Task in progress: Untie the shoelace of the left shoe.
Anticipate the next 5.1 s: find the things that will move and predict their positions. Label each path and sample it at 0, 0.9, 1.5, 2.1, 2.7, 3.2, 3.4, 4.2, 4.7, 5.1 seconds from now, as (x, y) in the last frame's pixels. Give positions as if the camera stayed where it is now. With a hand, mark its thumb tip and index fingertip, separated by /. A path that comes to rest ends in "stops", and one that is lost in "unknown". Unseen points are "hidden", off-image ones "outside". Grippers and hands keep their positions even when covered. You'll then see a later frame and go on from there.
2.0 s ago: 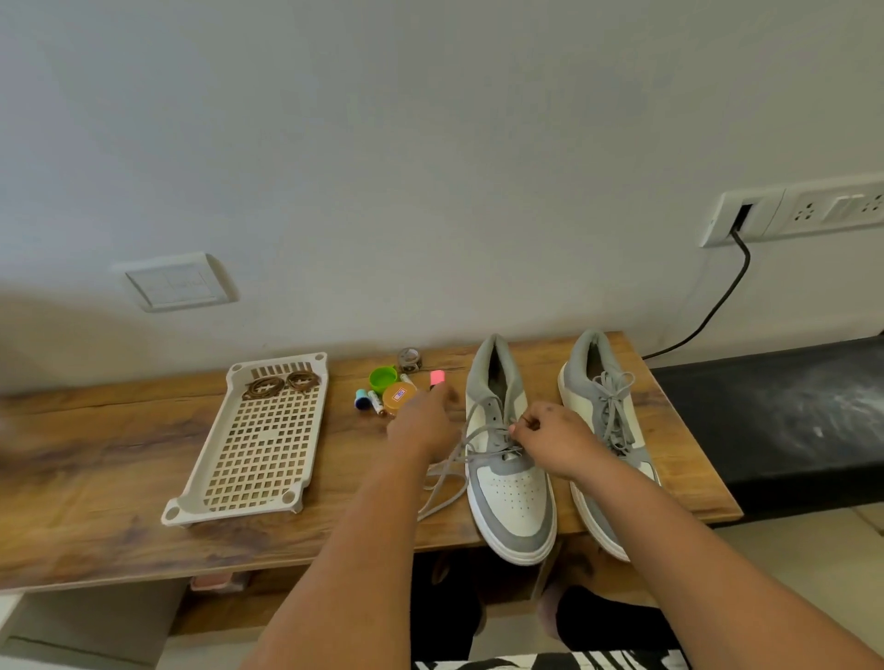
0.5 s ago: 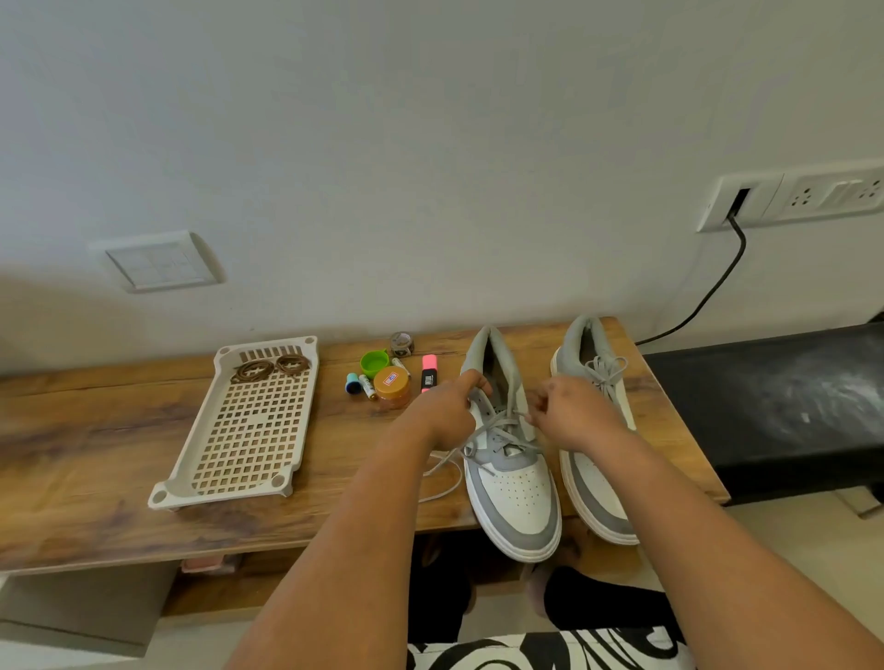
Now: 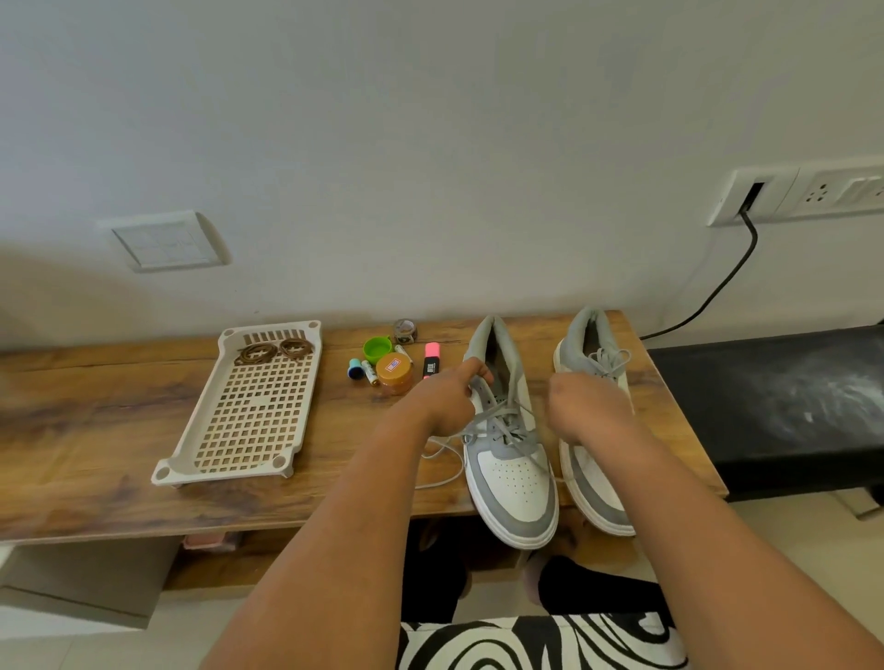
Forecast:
grey shoelace: (503, 419) (506, 425) (514, 431) (506, 445) (536, 394) (508, 427) (504, 417) (511, 410) (499, 418) (520, 412)
left hand: (454, 402)/(490, 379) (455, 396)/(488, 379) (497, 401)/(494, 376) (502, 401)/(483, 420) (446, 392)/(436, 392) (490, 413)/(502, 391) (480, 408)/(496, 393) (462, 402)/(486, 389) (456, 401)/(487, 390) (471, 393)/(492, 388)
right hand: (557, 417)/(551, 411) (519, 402)/(521, 403) (557, 447)/(558, 446) (524, 447)/(521, 447) (576, 328)/(602, 274) (513, 407)/(503, 414) (513, 419)/(498, 428) (521, 364)/(535, 395) (497, 393)/(499, 399) (526, 383)/(544, 392)

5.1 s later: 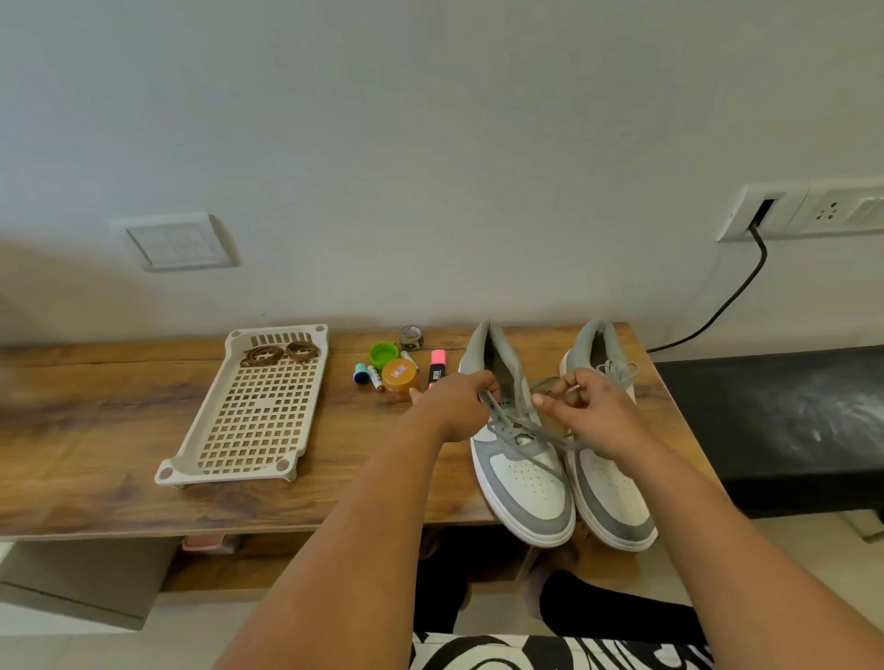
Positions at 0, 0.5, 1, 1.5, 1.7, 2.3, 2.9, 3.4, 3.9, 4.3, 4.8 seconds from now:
grey shoelace: (528, 423) (509, 427) (522, 422) (523, 423) (512, 421) (542, 423) (539, 441) (536, 429) stops
left hand: (478, 402)/(500, 397) (483, 420)/(492, 393) (458, 427)/(494, 373) (463, 431)/(492, 374) (459, 429)/(491, 375) (497, 380)/(489, 386) (513, 422)/(513, 415) (527, 390)/(504, 405) (486, 348)/(497, 358) (528, 412)/(516, 410) (525, 421)/(515, 416)
right hand: (534, 393)/(552, 403) (506, 420)/(507, 414) (529, 390)/(522, 400) (513, 399)/(514, 389) (507, 406)/(508, 407) (561, 414)/(558, 436) (532, 410)/(504, 388) (548, 401)/(514, 387) (551, 391)/(521, 376) (550, 398)/(522, 380) (549, 401)/(521, 377)

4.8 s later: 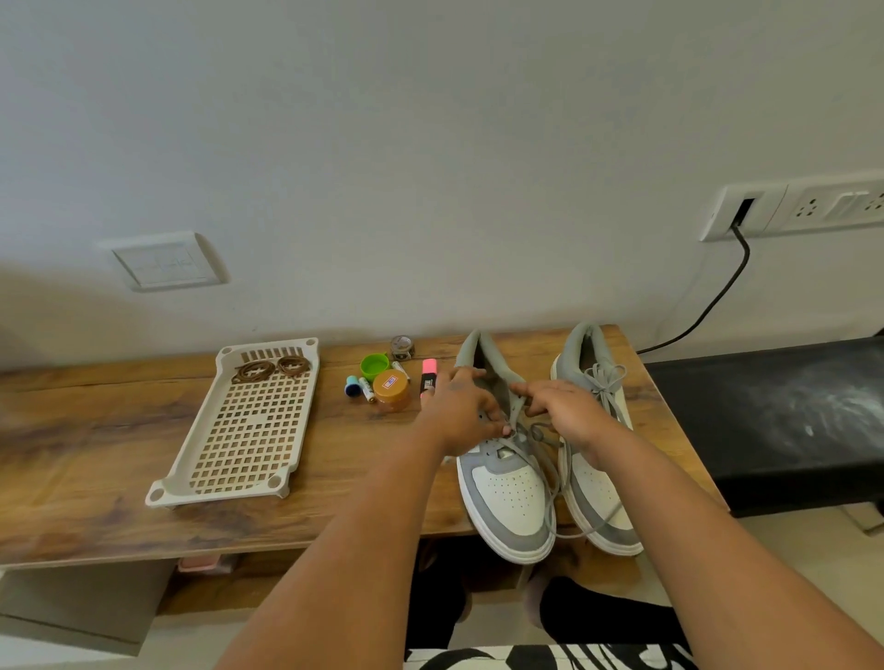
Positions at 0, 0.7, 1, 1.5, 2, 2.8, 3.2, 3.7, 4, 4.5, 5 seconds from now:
grey shoelace: (525, 441) (521, 443) (501, 435) (489, 438) (465, 447) (520, 440) (508, 440) (505, 441) stops
left hand: (514, 428)/(504, 423) (516, 424)/(506, 414) (467, 343)/(475, 357) (483, 399)/(470, 424) (459, 437)/(459, 456) (496, 445)/(487, 441) (499, 447)/(488, 445) (497, 423)/(486, 447) (495, 400)/(487, 407) (482, 385)/(478, 407) (482, 389)/(471, 409)
right hand: (537, 407)/(509, 384) (535, 407)/(508, 385) (535, 407)/(507, 387) (489, 452)/(492, 419) (467, 440)/(480, 446) (547, 368)/(540, 325) (516, 415)/(493, 389) (509, 409)/(504, 379) stops

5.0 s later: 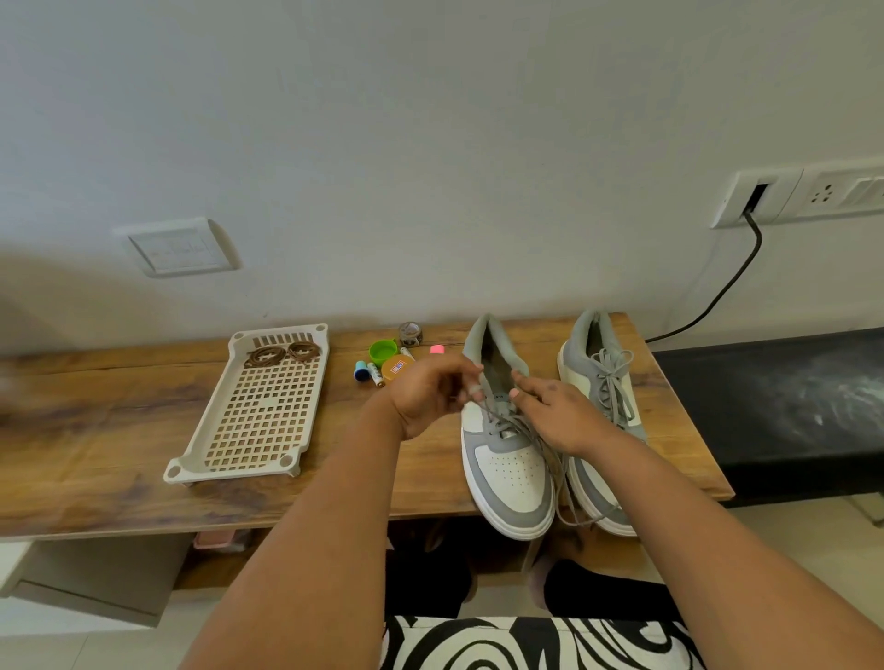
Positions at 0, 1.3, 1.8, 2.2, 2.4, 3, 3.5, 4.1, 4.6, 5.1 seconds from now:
grey shoelace: (507, 420) (492, 416) (498, 426) (492, 430) (501, 427) (504, 454) (496, 429) (489, 438) (498, 426) (503, 420)
left hand: (490, 370)/(478, 389) (452, 342)/(447, 355) (501, 412)/(490, 425) (446, 427)/(427, 420) (476, 405)/(479, 390) (485, 385)/(484, 391) (483, 407)/(504, 381) (483, 404)/(482, 383) (482, 401)/(480, 370) (484, 403)/(480, 366)
right hand: (512, 388)/(511, 369) (512, 386)/(512, 368) (511, 387)/(512, 367) (522, 395)/(516, 391) (508, 433)/(521, 423) (505, 451)/(487, 465) (504, 432)/(503, 418) (493, 422)/(518, 440) (506, 410)/(544, 437) (512, 404)/(527, 414)

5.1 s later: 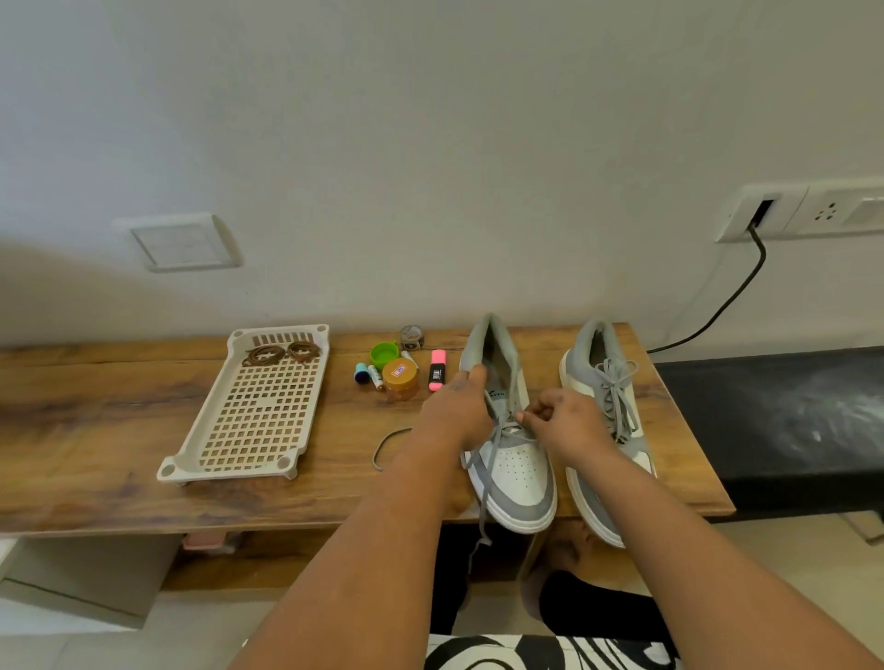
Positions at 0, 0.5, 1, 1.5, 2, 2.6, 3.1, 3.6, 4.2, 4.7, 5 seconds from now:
grey shoelace: (506, 428) (512, 422) (515, 431) (524, 437) (525, 447) (520, 450) (511, 435) (513, 440) (534, 417) (507, 431) (505, 430)
left hand: (486, 411)/(483, 373) (476, 407)/(486, 367) (474, 407)/(487, 366) (480, 412)/(489, 367) (476, 411)/(488, 367) (484, 398)/(487, 362) (500, 421)/(501, 442) (499, 431)/(495, 437) (435, 429)/(431, 403) (507, 383)/(469, 385) (485, 396)/(475, 404)
right hand: (514, 412)/(529, 423) (531, 403)/(542, 402) (575, 438)/(573, 426) (611, 478)/(609, 457) (601, 491)/(604, 490) (581, 508)/(581, 507) (514, 424)/(512, 423) (497, 432)/(506, 425) (553, 367)/(573, 342) (516, 420)/(505, 417) (526, 424)/(512, 431)

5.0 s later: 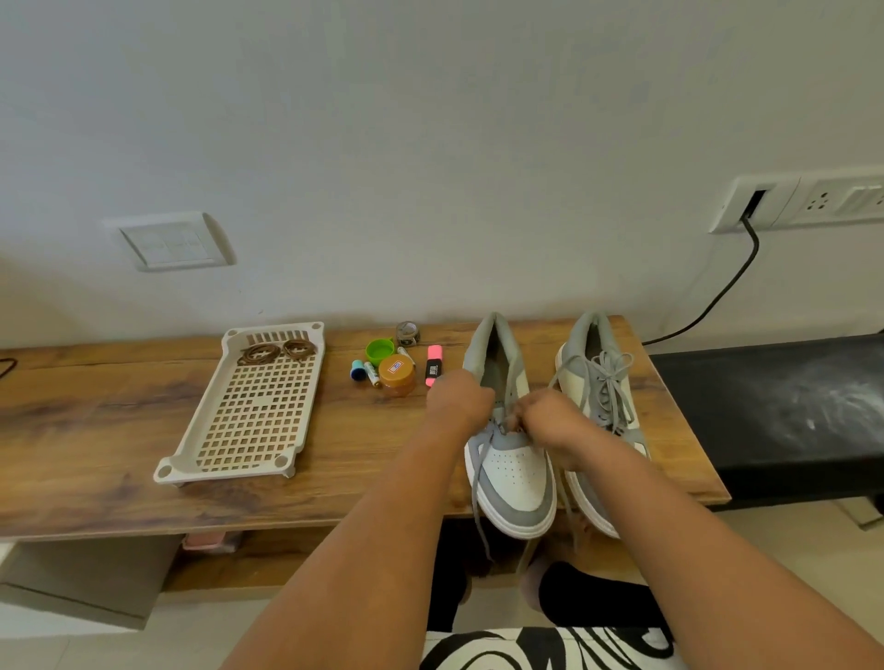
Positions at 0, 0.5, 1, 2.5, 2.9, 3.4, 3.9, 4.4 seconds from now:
grey shoelace: (503, 424) (507, 414) (517, 405) (511, 416) (512, 417) (510, 423) (534, 399) (506, 417)
left hand: (482, 391)/(473, 399) (483, 393)/(472, 400) (479, 388)/(476, 397) (505, 432)/(494, 428) (495, 426)/(497, 422) (494, 454)/(483, 455) (493, 400)/(482, 417) (507, 411)/(489, 423)
right hand: (524, 418)/(510, 425) (503, 398)/(527, 395) (546, 349)/(536, 359) (522, 413)/(509, 404) (519, 412)/(514, 411) (515, 411)/(513, 409) (588, 345)/(574, 344) (504, 419)/(506, 411)

